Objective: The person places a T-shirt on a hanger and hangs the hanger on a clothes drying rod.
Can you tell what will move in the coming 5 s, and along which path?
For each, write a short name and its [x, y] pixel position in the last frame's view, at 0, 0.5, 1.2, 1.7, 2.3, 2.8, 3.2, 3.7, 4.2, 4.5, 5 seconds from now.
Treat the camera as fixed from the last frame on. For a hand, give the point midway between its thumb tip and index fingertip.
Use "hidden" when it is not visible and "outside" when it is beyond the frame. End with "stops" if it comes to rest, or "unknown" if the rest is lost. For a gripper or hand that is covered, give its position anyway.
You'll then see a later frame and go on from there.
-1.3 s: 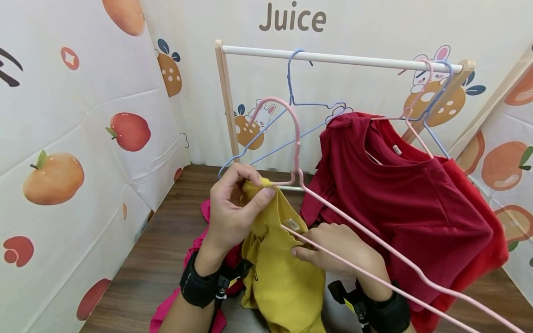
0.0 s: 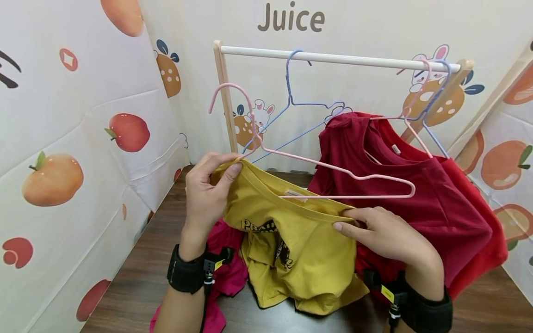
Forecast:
yellow printed T-shirt: [296, 245] [301, 241] [312, 241] [315, 243] [318, 245] [319, 249] [318, 249] [315, 249] [312, 252] stops
pink wire hanger: [257, 141] [252, 141] [250, 143] [254, 146] [257, 149] [272, 166] [271, 166] [280, 174] [286, 172] [287, 169] [293, 164]
left hand: [240, 162] [236, 159] [235, 162] [238, 164] [240, 169] [246, 173] [246, 174] [254, 180] stops
right hand: [338, 226] [359, 228] [404, 210] [409, 218] [417, 226] [423, 227] [397, 219] [388, 217] [359, 214] [346, 218] [351, 218]

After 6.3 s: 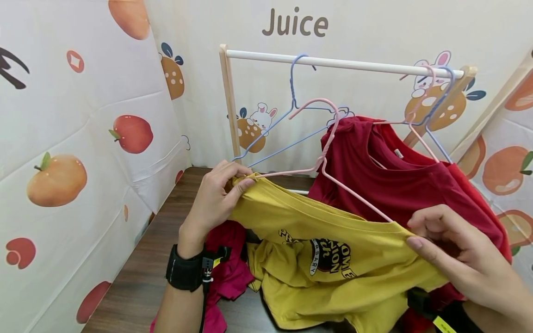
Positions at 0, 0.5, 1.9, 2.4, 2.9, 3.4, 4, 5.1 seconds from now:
yellow printed T-shirt: [337, 259] [350, 264] [370, 231] [361, 224] [355, 223] [353, 223] [352, 224] [361, 223]
pink wire hanger: [321, 163] [335, 159] [411, 114] [397, 106] [381, 115] stops
left hand: [253, 181] [260, 184] [250, 174] [251, 176] [250, 176] [248, 175] [232, 166] [212, 169]
right hand: [413, 238] [455, 230] [514, 215] [489, 193] [459, 188] [446, 190] [443, 199] [272, 196]

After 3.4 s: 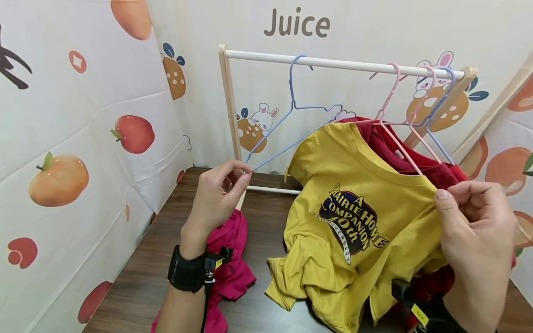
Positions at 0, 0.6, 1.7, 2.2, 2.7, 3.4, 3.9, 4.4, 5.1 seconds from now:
blue wire hanger: [293, 105] [293, 105] [293, 105] [293, 105] [293, 103] [299, 97] [290, 124] [322, 132] [335, 129]
left hand: [249, 175] [233, 166] [214, 169] [206, 182] [207, 184] [210, 184] [212, 183] [226, 228] [240, 250]
right hand: [448, 191] [445, 200] [274, 196] [250, 173] [241, 163] [264, 177] [291, 206] [332, 217] [342, 218]

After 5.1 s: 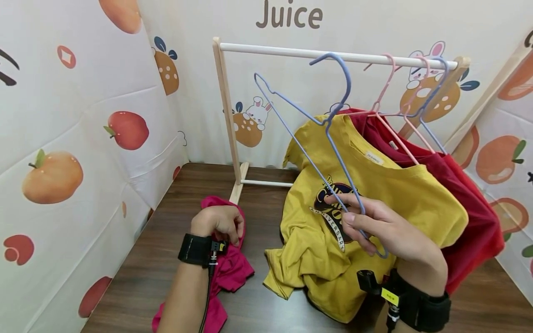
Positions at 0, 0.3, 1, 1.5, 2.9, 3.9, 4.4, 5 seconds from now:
blue wire hanger: [328, 122] [330, 121] [351, 109] [348, 112] [353, 117] [355, 119] [360, 126] [336, 157]
magenta T-shirt: [227, 266] [228, 263] [236, 249] [239, 260] [249, 243] [242, 249] [240, 243] [239, 240]
left hand: [237, 243] [236, 232] [233, 174] [259, 201] [253, 180] [235, 201] [223, 173] [213, 166]
right hand: [337, 209] [338, 209] [344, 202] [343, 204] [351, 205] [356, 208] [362, 212] [365, 230]

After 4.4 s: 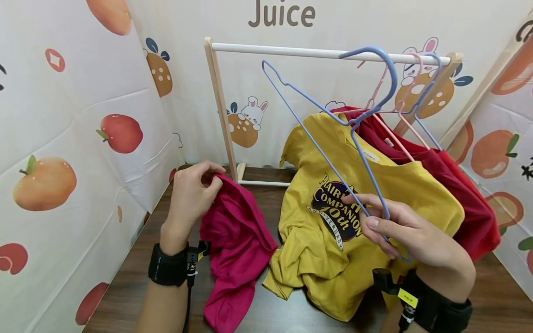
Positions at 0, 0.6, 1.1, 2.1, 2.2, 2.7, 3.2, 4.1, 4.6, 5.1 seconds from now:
blue wire hanger: [355, 124] [332, 155] [303, 182] [293, 175] [289, 175] [282, 176] [285, 173] [279, 177] [267, 178] [251, 175]
left hand: [218, 175] [208, 168] [201, 162] [209, 163] [213, 165] [220, 165] [223, 167] [239, 181] [249, 184] [244, 183]
right hand: [359, 210] [363, 228] [358, 245] [345, 244] [342, 243] [336, 240] [337, 242] [324, 247] [321, 244] [338, 226]

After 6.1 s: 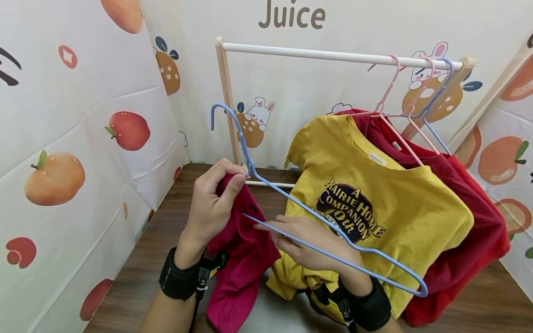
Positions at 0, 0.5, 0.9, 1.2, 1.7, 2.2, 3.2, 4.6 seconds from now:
blue wire hanger: [251, 170] [245, 167] [234, 160] [223, 155] [218, 154] [228, 160] [256, 173] [256, 161]
magenta T-shirt: [243, 248] [244, 245] [250, 245] [264, 242] [278, 238] [288, 238] [288, 243] [288, 232]
left hand: [246, 178] [242, 176] [229, 169] [222, 165] [217, 164] [223, 170] [247, 180] [242, 174]
right hand: [263, 236] [277, 243] [297, 237] [318, 228] [339, 226] [361, 237] [341, 216] [346, 210]

